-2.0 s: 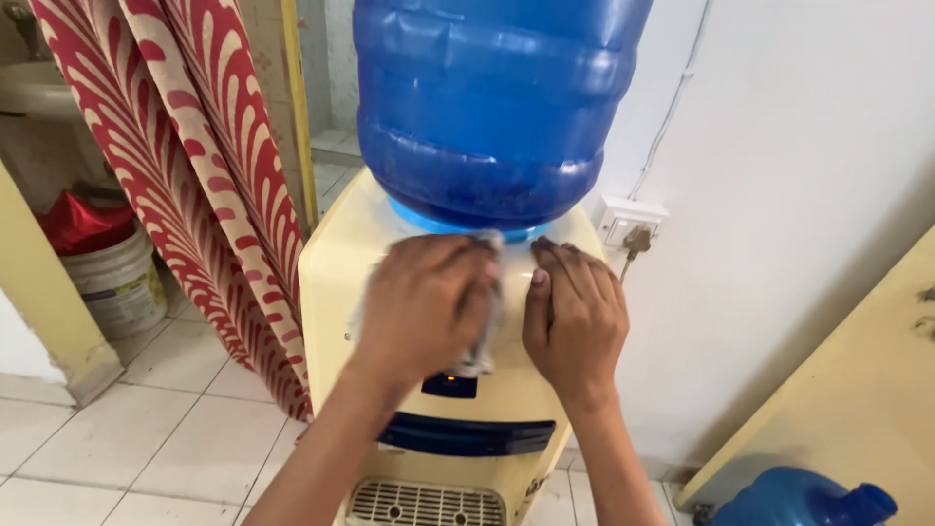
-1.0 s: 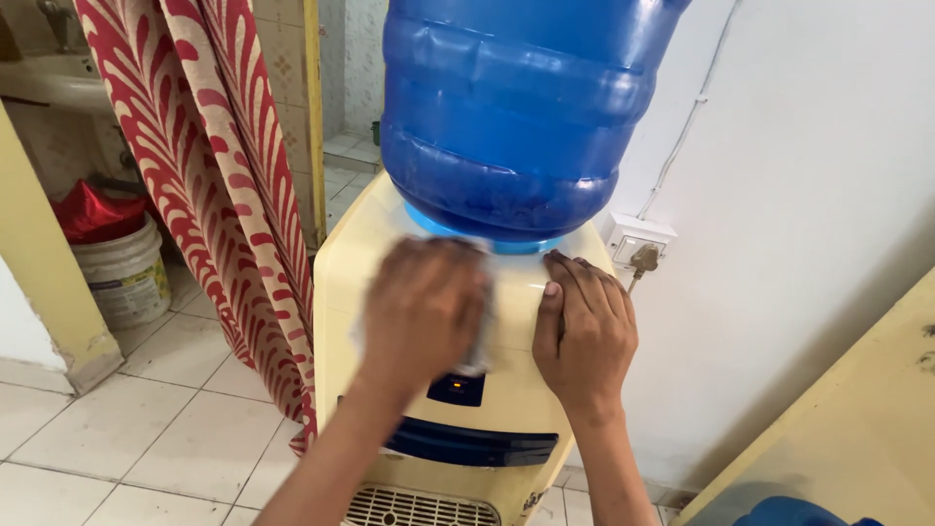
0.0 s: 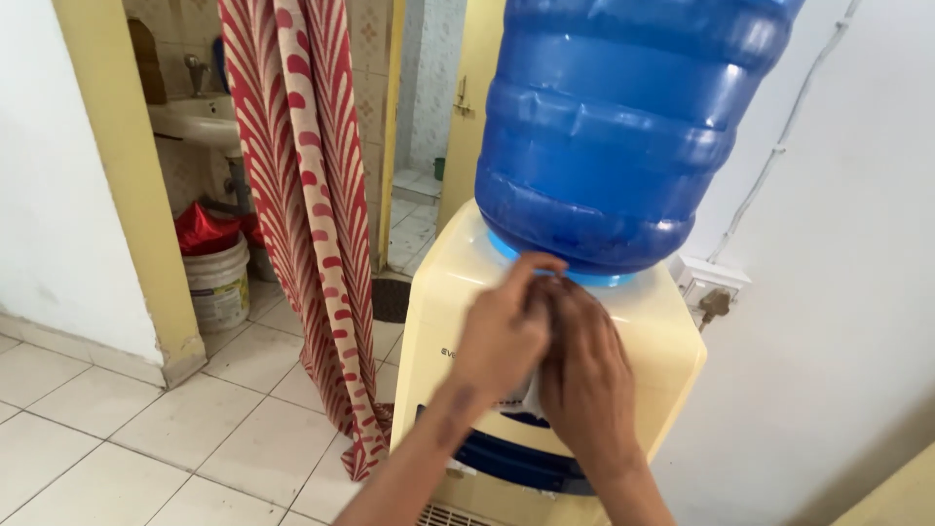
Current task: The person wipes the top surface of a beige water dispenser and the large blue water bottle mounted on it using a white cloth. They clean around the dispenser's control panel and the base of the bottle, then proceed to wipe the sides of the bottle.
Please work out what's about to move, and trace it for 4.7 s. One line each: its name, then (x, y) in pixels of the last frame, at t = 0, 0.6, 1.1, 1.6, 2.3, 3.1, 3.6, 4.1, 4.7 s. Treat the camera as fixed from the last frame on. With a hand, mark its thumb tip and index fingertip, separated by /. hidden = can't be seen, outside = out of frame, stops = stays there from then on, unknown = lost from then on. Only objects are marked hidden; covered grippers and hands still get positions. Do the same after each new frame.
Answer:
white cleaning cloth: (535, 358) (499, 300) (620, 350) (567, 296) (528, 92) (576, 102) (579, 93) (595, 98) (600, 122)
left hand: (546, 305)/(560, 264) (456, 257)/(470, 249) (461, 258)/(473, 247) (530, 320)/(538, 270) (512, 106)/(507, 87) (582, 159)/(607, 88) (578, 69)/(581, 40) (585, 96)/(575, 57) (599, 76)/(557, 91)
right hand: (562, 333)/(576, 288) (489, 299)/(501, 268) (653, 336)/(658, 304) (588, 281)/(608, 262) (695, 154)/(712, 111) (637, 185)/(688, 121) (698, 142)/(677, 131) (702, 169)/(714, 123) (709, 166)/(723, 118)

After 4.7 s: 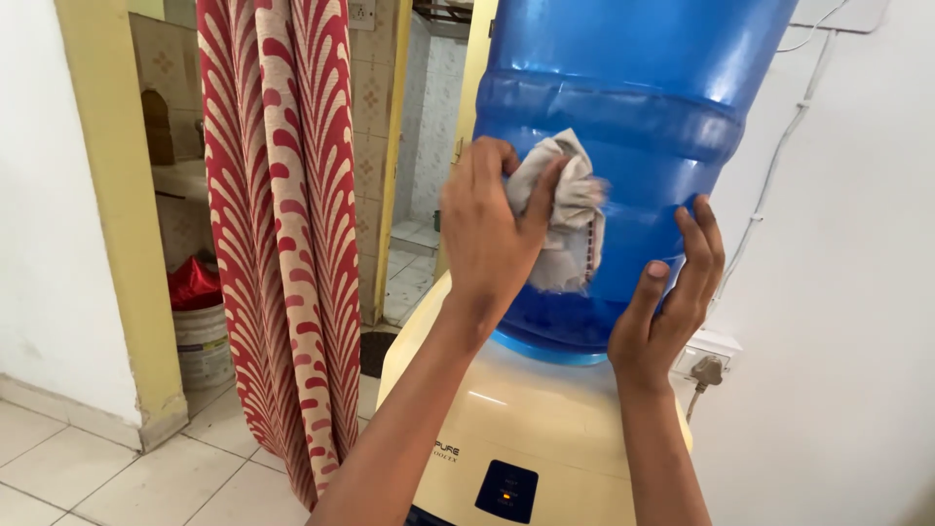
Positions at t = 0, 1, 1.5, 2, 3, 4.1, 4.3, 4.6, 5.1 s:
white cleaning cloth: (560, 209) (509, 168) (469, 198) (510, 197) (503, 206) (564, 225) (595, 245) (497, 211) (485, 219)
left hand: (556, 166)/(517, 179) (515, 174)/(494, 114) (462, 187)/(447, 154) (515, 208)/(507, 159) (513, 222)/(494, 169) (545, 243)/(544, 182) (597, 295)/(624, 242) (497, 219)/(466, 163) (488, 218)/(465, 170)
right hand: (665, 261)/(679, 211) (636, 259)/(670, 205) (639, 252)/(672, 197) (642, 255)/(679, 208) (630, 254)/(684, 207) (620, 260)/(656, 204) (616, 262)/(655, 208) (620, 260)/(653, 206) (626, 255)/(651, 205)

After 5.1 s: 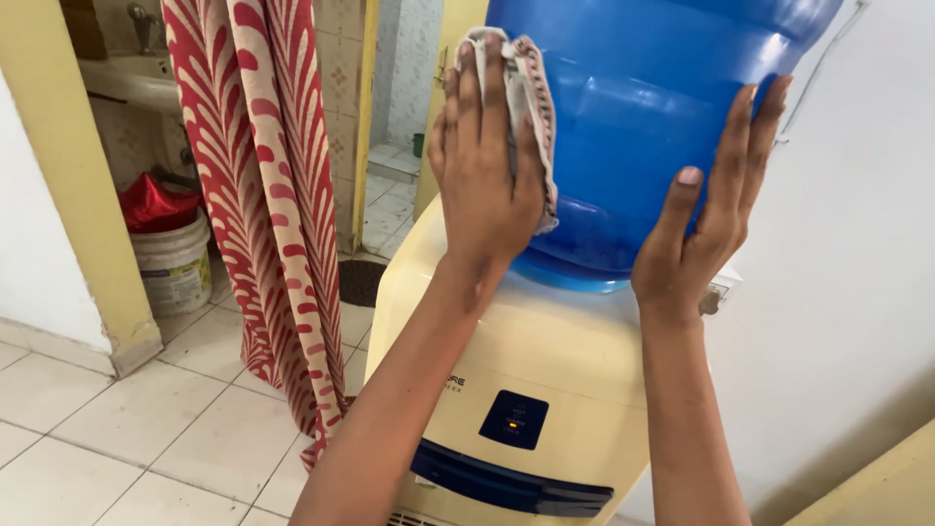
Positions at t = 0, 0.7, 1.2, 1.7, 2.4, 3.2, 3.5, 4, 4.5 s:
white cleaning cloth: (516, 120) (499, 122) (503, 126) (563, 51) (525, 94) (556, 117) (650, 155) (647, 157) (605, 140)
left hand: (521, 117)/(493, 52) (492, 110)/(466, 63) (493, 112)/(469, 64) (581, 60)/outside (569, 126)/(569, 70) (598, 148)/(594, 67) (642, 195)/(666, 119) (640, 193)/(656, 113) (631, 194)/(646, 110)

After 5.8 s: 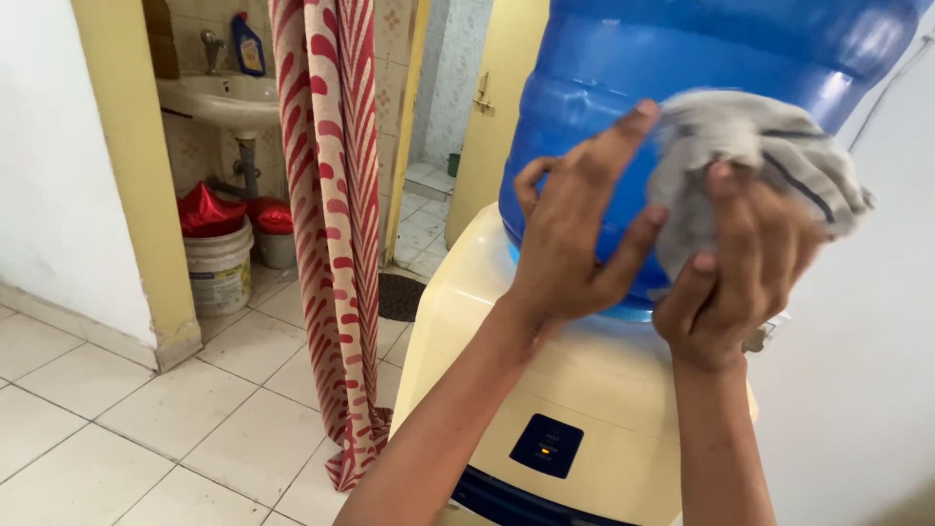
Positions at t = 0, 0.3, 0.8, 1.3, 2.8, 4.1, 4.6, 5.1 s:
white cleaning cloth: (745, 172) (793, 158) (708, 180) (710, 167) (774, 187) (783, 161) (772, 202) (774, 210)
left hand: (655, 204)/(640, 133) (604, 170)/(582, 104) (607, 165)/(567, 83) (614, 166)/(568, 93) (603, 167)/(561, 102) (592, 161)/(554, 83) (594, 165)/(557, 88) (596, 167)/(554, 96)
right hand: (705, 242)/(714, 170) (704, 199)/(759, 124) (661, 247)/(695, 151) (652, 205)/(663, 135) (753, 204)/(812, 161) (761, 191)/(828, 131) (791, 195)/(821, 144) (812, 206)/(820, 147)

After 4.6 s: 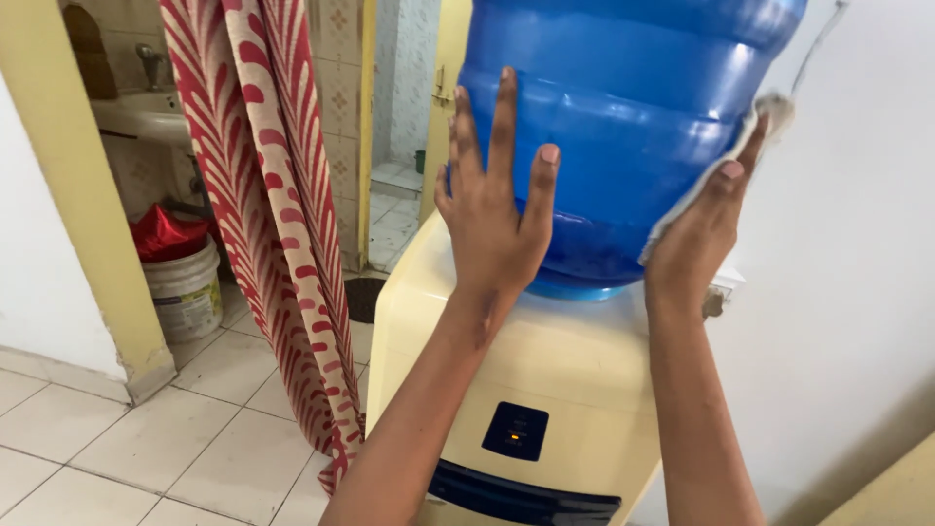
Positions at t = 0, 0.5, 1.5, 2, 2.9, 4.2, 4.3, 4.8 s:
white cleaning cloth: (723, 172) (727, 180) (693, 137) (645, 155) (720, 174) (722, 182) (708, 143) (712, 200)
right hand: (739, 164)/(765, 113) (759, 172)/(763, 115) (648, 176)/(709, 121) (592, 192)/(605, 127) (745, 156)/(772, 115) (746, 173)/(764, 123) (679, 180)/(723, 109) (734, 184)/(716, 157)

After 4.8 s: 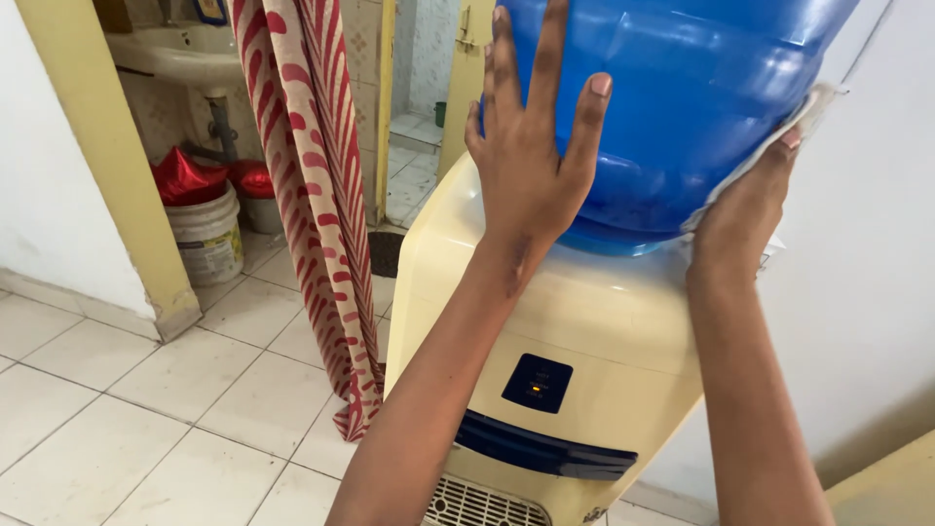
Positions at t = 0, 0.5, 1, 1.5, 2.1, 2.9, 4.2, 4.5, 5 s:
white cleaning cloth: (767, 153) (787, 134) (720, 95) (822, 113) (692, 54) outside (526, 46) (704, 117) (702, 41)
left hand: (601, 90)/(555, 21) (601, 92)/(554, 24) (602, 89)/(555, 19) (740, 265)/(795, 214) (673, 152)/(693, 98) (542, 20)/outside (544, 74)/(561, 74) (684, 170)/(712, 120) (688, 114)/(702, 59)
right hand: (796, 135)/(775, 107) (808, 124)/(830, 88) (664, 139)/(735, 45) (898, 222)/(902, 103) (813, 144)/(860, 84) (836, 91)/(866, 38) (800, 136)/(864, 68) (780, 165)/(856, 70) (811, 130)/(865, 61)

